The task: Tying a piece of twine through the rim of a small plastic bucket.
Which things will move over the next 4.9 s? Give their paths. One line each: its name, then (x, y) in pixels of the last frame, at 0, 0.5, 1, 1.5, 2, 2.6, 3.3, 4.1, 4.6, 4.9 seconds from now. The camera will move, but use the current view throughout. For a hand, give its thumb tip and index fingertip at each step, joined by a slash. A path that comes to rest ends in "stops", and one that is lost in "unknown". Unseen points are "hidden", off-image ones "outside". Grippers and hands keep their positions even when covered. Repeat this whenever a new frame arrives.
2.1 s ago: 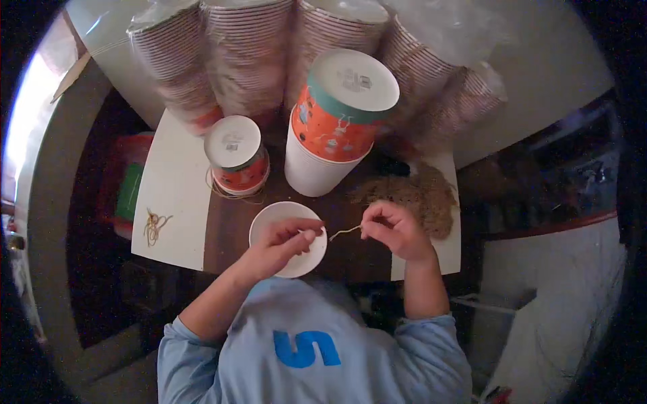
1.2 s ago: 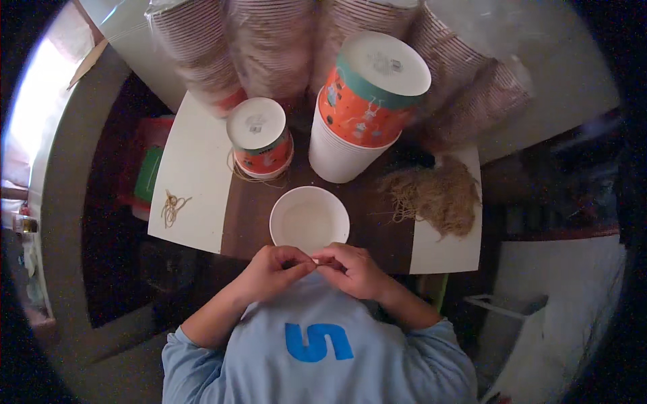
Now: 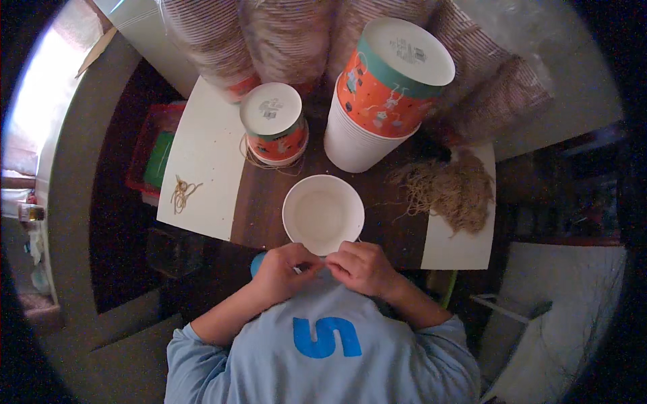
small bucket with white interior: (323, 214) (320, 212) (315, 213) (306, 198) (303, 194) (312, 199) (319, 201) stops
piece of tan twine: (323, 260) (283, 225) (351, 178) (346, 171) (341, 164) (339, 161) (339, 159) (342, 157) (355, 166) (353, 164)
left hand: (316, 271)/(317, 263) (290, 243)/(285, 230) (275, 213)/(276, 204) (270, 197)/(280, 181) (282, 171)/(288, 162) (289, 175)/(287, 174) (290, 182)/(285, 180) (292, 187)/(287, 180) (267, 186)/(277, 186) (265, 180)/(273, 181)
right hand: (332, 267)/(332, 261) (332, 208)/(337, 206) (345, 201)/(350, 201) (343, 192)/(347, 193) (339, 184)/(344, 185) (339, 180)/(343, 181) (340, 177)/(345, 176) (343, 177)/(346, 175) (299, 189)/(303, 189) (293, 185)/(295, 185)

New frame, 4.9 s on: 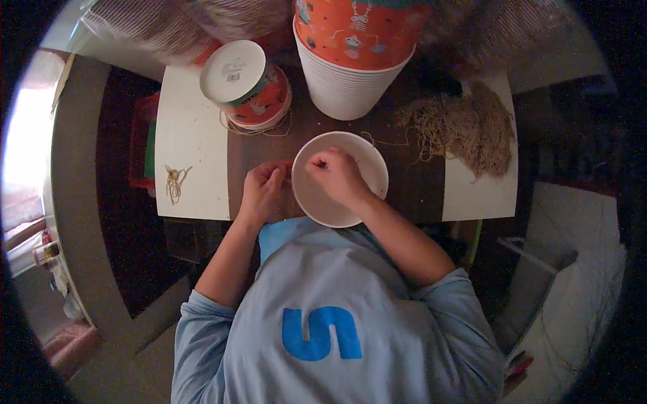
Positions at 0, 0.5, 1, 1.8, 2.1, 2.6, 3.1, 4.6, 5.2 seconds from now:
small bucket with white interior: (340, 179) (332, 175) (327, 171) (327, 168) (339, 156) (344, 152) (338, 143) (335, 140) (331, 141)
piece of tan twine: (369, 136) (363, 131) (359, 129) (355, 126) (291, 156) (304, 182) (304, 185) (312, 186) (309, 188)
left hand: (282, 166)/(290, 166) (276, 163)/(285, 160) (271, 160)/(280, 157) (275, 162)/(280, 154) (283, 161)/(287, 159) (292, 188)/(299, 193) (291, 205)/(292, 198) (309, 190)/(311, 193) (308, 193)/(309, 193)
right hand: (310, 166)/(314, 166) (300, 162)/(304, 163) (295, 156)/(300, 157) (290, 154)/(294, 155) (304, 153)/(306, 149) (309, 221)/(306, 215) (298, 198)/(302, 196) (316, 188)/(311, 184) (318, 188)/(309, 183)

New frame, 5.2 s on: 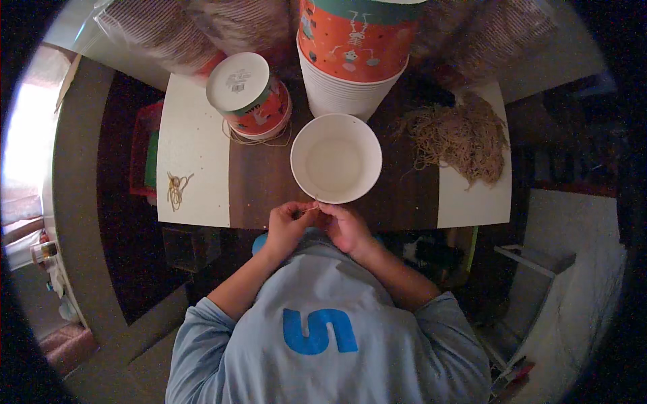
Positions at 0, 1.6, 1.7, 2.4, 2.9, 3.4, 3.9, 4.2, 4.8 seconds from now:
small bucket with white interior: (336, 159) (337, 156) (337, 156) (337, 156) (337, 156) (337, 156) (337, 156) (338, 155) (320, 152)

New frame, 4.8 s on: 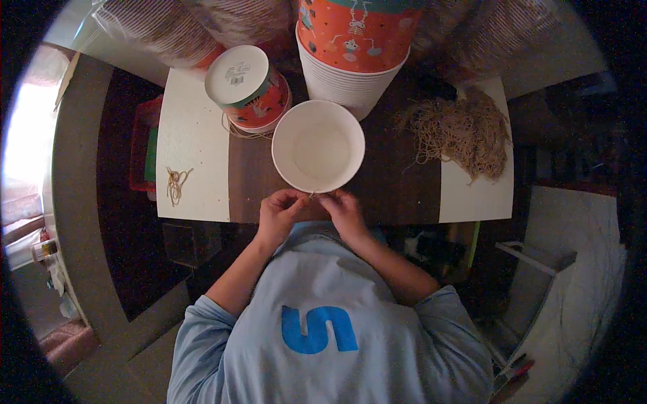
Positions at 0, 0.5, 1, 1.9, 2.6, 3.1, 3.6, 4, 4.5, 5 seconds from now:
small bucket with white interior: (318, 146) (320, 148) (319, 147) (321, 148) (304, 152) (305, 160) (331, 166) (347, 151) stops
piece of tan twine: (311, 196) (313, 196) (314, 196) (314, 197) (320, 198) (322, 217) (297, 209) (305, 181) (317, 192) (323, 192)
left hand: (304, 198)/(305, 197) (305, 200)/(306, 197) (306, 199)/(306, 196) (301, 203)/(302, 198) (304, 215)/(305, 211) (314, 239)/(318, 236) (237, 229)/(239, 230) (284, 193)/(285, 198) (301, 199)/(303, 204) (314, 207)/(312, 205)
right hand: (321, 196)/(318, 189) (318, 199)/(311, 194) (320, 196)/(317, 191) (322, 193)/(320, 188) (325, 206)/(328, 194) (320, 210)/(320, 204) (370, 196)/(370, 190) (349, 399)/outside outside (273, 305)/(251, 288)

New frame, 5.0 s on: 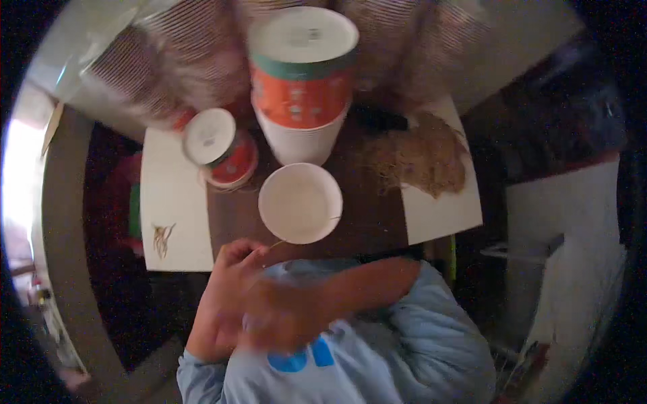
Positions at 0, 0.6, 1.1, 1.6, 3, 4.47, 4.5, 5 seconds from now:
piece of tan twine: (276, 244) (278, 248) (279, 242) (276, 242) (260, 189) (279, 242) (279, 242) (277, 235)
left hand: (269, 259)/(268, 256) (266, 250)/(277, 257) (273, 249)/(282, 254) (266, 239)/(278, 248) (254, 191)/(255, 188) (266, 246)/(269, 247) (265, 246)/(269, 247) (272, 228)/(272, 221)
right hand: (242, 345)/(223, 333) (306, 215)/(308, 215) (280, 257)/(264, 233) (283, 241)/(281, 238) (274, 185)/(278, 186) (304, 243)/(304, 233) (305, 242)/(305, 232) (281, 242)/(277, 238)

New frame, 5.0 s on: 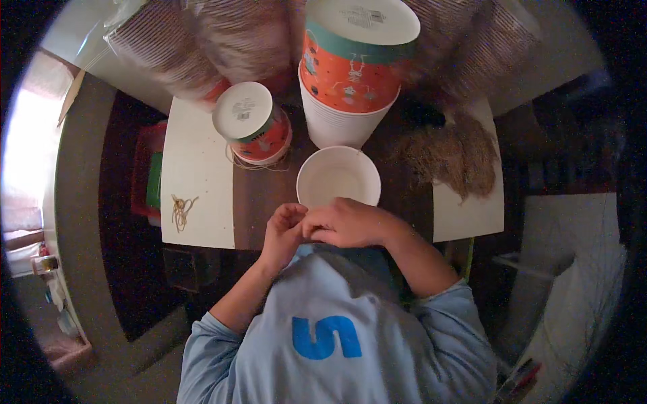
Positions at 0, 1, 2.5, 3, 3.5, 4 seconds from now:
small bucket with white interior: (339, 184) (338, 175) (323, 187) stops
piece of tan twine: (310, 226) (309, 210) (311, 232) (314, 233) (314, 236) (315, 239)
left hand: (306, 218)/(306, 210) (304, 216)/(306, 216) (307, 239)/(307, 239) (308, 241)/(308, 235) (310, 245)/(311, 236) (309, 249)/(312, 240)
right hand: (316, 237)/(312, 231) (321, 215)/(321, 211) (319, 237)/(310, 239) (323, 234)/(312, 233) (323, 236)/(312, 237) (323, 237)/(312, 238)

